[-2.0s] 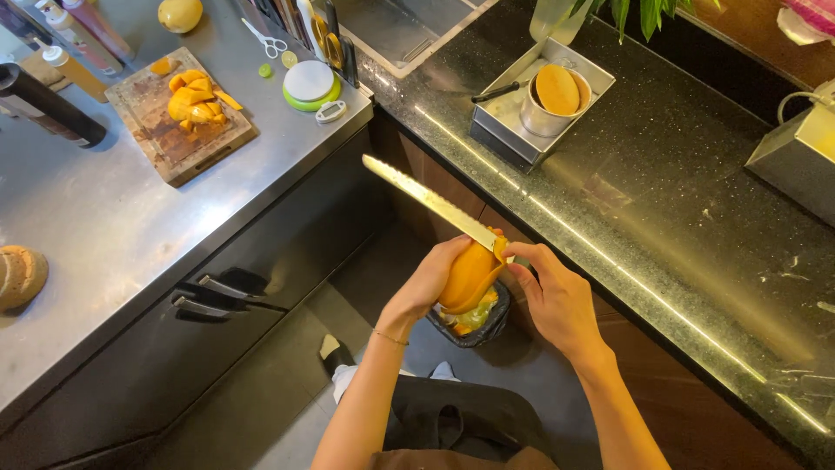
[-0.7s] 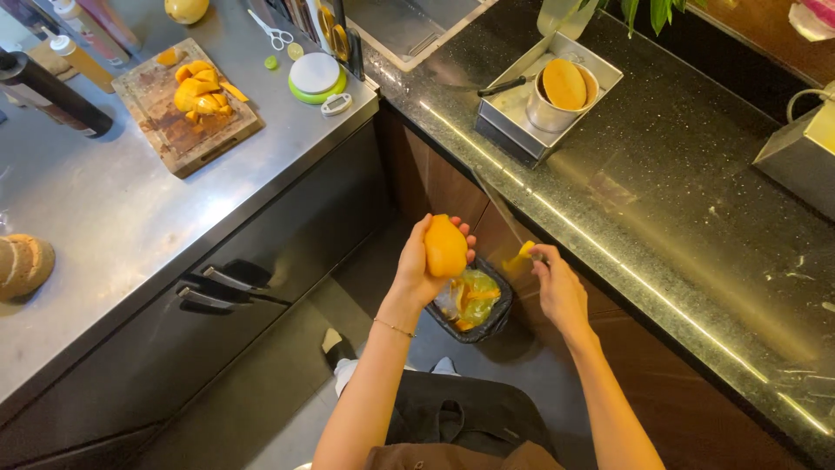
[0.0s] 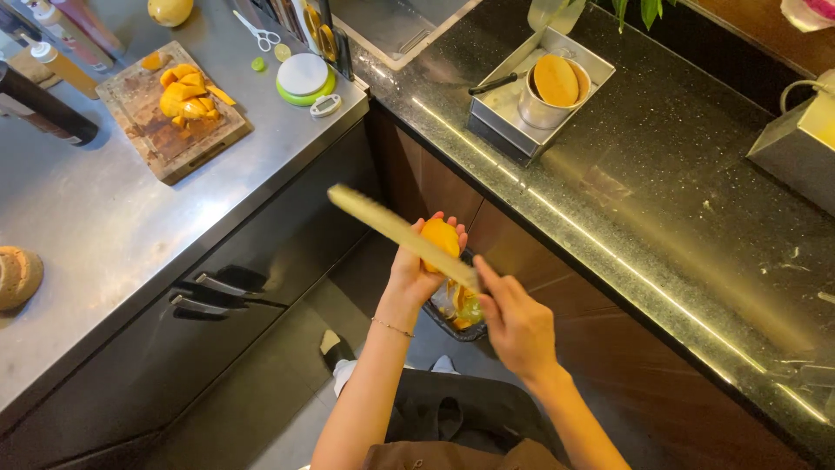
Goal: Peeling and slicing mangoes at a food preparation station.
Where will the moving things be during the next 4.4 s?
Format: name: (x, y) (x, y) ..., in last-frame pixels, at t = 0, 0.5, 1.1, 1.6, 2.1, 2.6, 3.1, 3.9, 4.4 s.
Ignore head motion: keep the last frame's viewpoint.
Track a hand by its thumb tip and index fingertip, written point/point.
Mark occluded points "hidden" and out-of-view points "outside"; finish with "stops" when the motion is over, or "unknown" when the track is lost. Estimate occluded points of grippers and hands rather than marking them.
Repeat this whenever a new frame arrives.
long serrated knife with black handle: (424, 249) (408, 249) (414, 243) (418, 240) (418, 235) (428, 221) (486, 209) (280, 168) (220, 157)
large mango half: (440, 243) (440, 243) (444, 242) (444, 254) (447, 260) (452, 269) (415, 256) (194, 164) (181, 141)
strip of mango peel: hidden hidden (456, 257) (457, 266) (460, 257) (462, 265) (485, 255) hidden hidden
left hand: (421, 220)/(438, 217) (424, 216)/(441, 215) (432, 208)/(459, 205) (439, 216)/(470, 216) (444, 217)/(474, 220) (455, 224)/(491, 230) (409, 228)/(426, 243) (192, 148)/(178, 150) (183, 151)/(173, 135)
right hand: (479, 291)/(481, 256) (464, 291)/(459, 256) (474, 288)/(468, 255) (475, 288)/(473, 249) (479, 281)/(477, 241) (487, 274)/(483, 244) (524, 262)/(515, 243) (305, 191)/(314, 195) (239, 175)/(260, 184)

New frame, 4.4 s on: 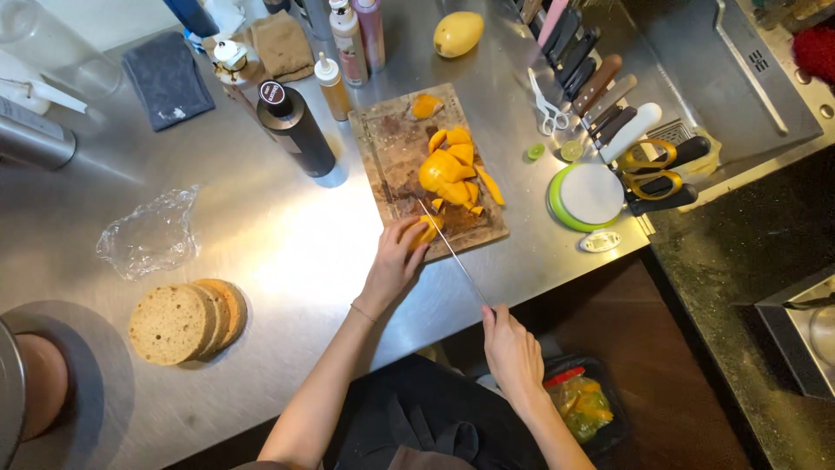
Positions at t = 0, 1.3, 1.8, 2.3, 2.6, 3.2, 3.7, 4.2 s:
long serrated knife with black handle: (463, 269) (534, 231) (565, 246) (592, 260) (674, 273) (723, 318) (472, 254) (455, 255)
large mango half: (425, 230) (392, 227) (392, 227) (392, 227) (392, 227) (392, 227) (403, 224) (413, 228)
small mango scrap: hidden (447, 232) (449, 235) (457, 253) (560, 331) hidden hidden hidden
left hand: (427, 249)/(423, 225) (440, 237)/(444, 228) (441, 243)/(447, 232) (447, 270)/(457, 257) (560, 339)/(561, 327) (602, 328)/(596, 313) (406, 247)/(393, 214) (415, 248)/(415, 220)
right hand: (485, 311)/(496, 320) (552, 284)/(542, 296) (585, 302)/(575, 313) (614, 316)/(600, 327) (688, 338)/(663, 349) (745, 377)/(711, 384) (493, 304)/(501, 295) (480, 292)/(497, 297)

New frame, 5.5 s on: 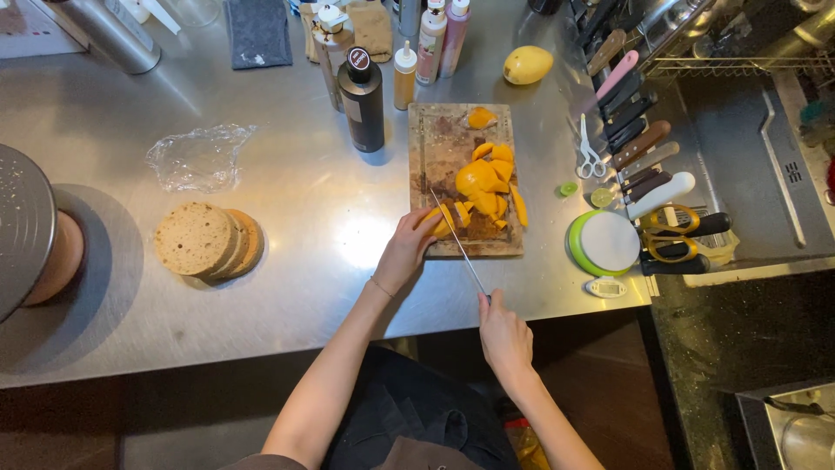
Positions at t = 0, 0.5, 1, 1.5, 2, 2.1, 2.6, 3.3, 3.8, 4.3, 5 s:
long serrated knife with black handle: (466, 257) (471, 252) (453, 257) (452, 261) (449, 261) (449, 261) (445, 259) (452, 260) (447, 261) (446, 263) (497, 259)
left hand: (436, 240)/(440, 214) (431, 236)/(424, 207) (421, 237)/(420, 218) (423, 236)/(421, 216) (423, 236)/(419, 215) (423, 236)/(419, 216) (422, 236)/(420, 216) (421, 233)/(417, 217) (421, 231)/(421, 217) (420, 231)/(421, 217) (454, 241)/(461, 210)
right hand: (480, 297)/(495, 306) (485, 296)/(499, 303) (469, 300)/(484, 308) (466, 305)/(482, 315) (464, 304)/(480, 316) (463, 305)/(479, 315) (457, 296)/(473, 307) (464, 306)/(481, 316) (458, 305)/(473, 315) (455, 303)/(472, 313) (506, 312)/(509, 322)

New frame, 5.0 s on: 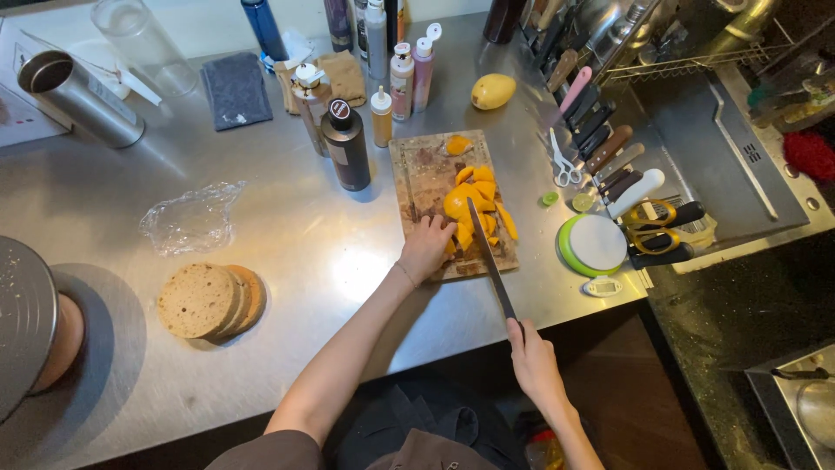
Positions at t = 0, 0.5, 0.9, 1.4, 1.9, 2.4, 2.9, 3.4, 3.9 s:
long serrated knife with black handle: (494, 272) (495, 265) (489, 261) (498, 253) (497, 257) (495, 199) (473, 198) (475, 197) (486, 198)
left hand: (450, 259)/(453, 228) (450, 281)/(454, 247) (447, 285)/(460, 260) (437, 215)/(429, 204) (437, 211)/(432, 202) (427, 213)/(438, 203) (435, 216)/(437, 204) (428, 220)/(429, 209) (418, 220)/(424, 211)
right hand: (511, 322)/(515, 331) (511, 315)/(514, 326) (505, 308)/(508, 320) (511, 302)/(511, 317) (510, 306)/(509, 319) (468, 240)/(465, 239) (445, 230)/(451, 231) (444, 233)/(451, 238) (451, 232)/(459, 238)

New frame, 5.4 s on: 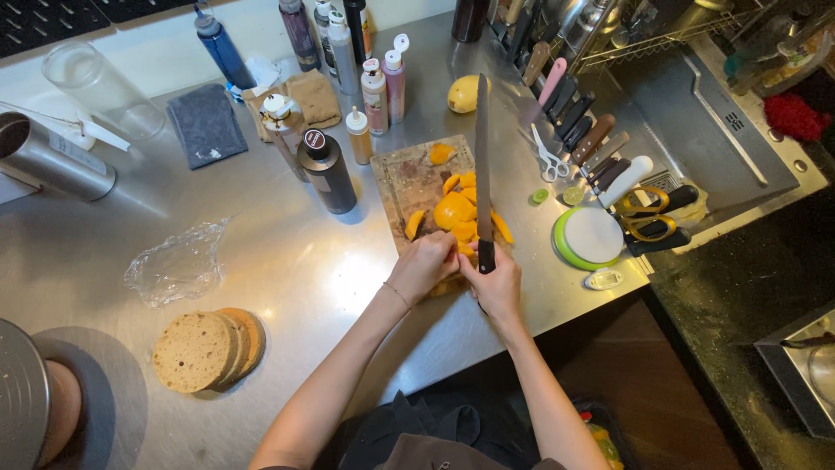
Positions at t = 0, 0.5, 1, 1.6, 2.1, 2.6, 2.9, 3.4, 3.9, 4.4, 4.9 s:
long serrated knife with black handle: (484, 196) (486, 216) (649, 246) (810, 376) (629, 290) (534, 235) (527, 225) (516, 199) (540, 182) (490, 124) (445, 155)
thin mango slice: hidden (456, 262) (427, 254) (427, 254) (435, 257) (429, 242) (425, 233) (427, 240) (429, 248) stops
plastic-wrapped mango piece: (441, 153) (441, 153) (441, 153) (441, 153) (441, 153) (441, 153) (441, 153) (441, 153) (436, 160) (444, 183) (410, 232)
left hand: (457, 258)/(448, 253) (426, 269)/(425, 265) (571, 402)/(572, 396) (655, 455)/(671, 431) (446, 268)/(418, 246) (444, 241)/(432, 229) (463, 240)/(469, 225) (436, 219)/(435, 202) (429, 162)/(435, 147) (422, 174)/(419, 187) (374, 227)/(397, 227)
right hand: (461, 256)/(470, 250) (461, 266)/(469, 261) (610, 301)/(611, 291) (765, 422)/(756, 407) (620, 348)/(610, 333) (527, 281)/(522, 276) (523, 267)/(528, 265) (516, 239)/(515, 238) (536, 222)/(530, 223) (482, 195)/(472, 177) (436, 213)/(431, 218)

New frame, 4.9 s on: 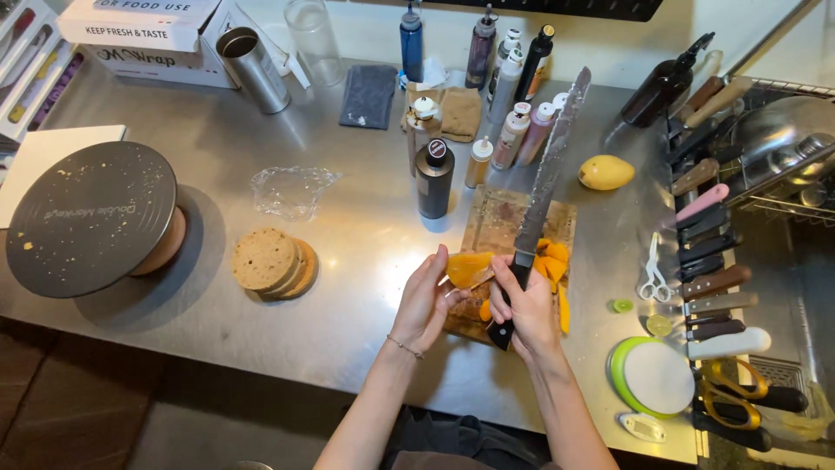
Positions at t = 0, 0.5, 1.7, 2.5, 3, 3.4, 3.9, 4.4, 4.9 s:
long serrated knife with black handle: (535, 215) (518, 241) (493, 241) (498, 251) (457, 244) (516, 256) (673, 393) outside outside
plastic-wrapped mango piece: (468, 269) (457, 278) (445, 268) (446, 284) (424, 294) (433, 302) (527, 405) outside outside
left hand: (438, 249)/(459, 258) (442, 286)/(441, 269) (433, 282)/(426, 270) (425, 278)/(429, 269) (417, 276)/(426, 273) (425, 280)/(429, 279) (536, 383)/(551, 360) outside outside
right hand: (500, 264)/(493, 265) (468, 274)/(465, 278) (449, 269)/(450, 279) (449, 285)/(458, 270) (441, 302)/(433, 296) (468, 299)/(468, 299) (577, 413)/(574, 406) outside outside

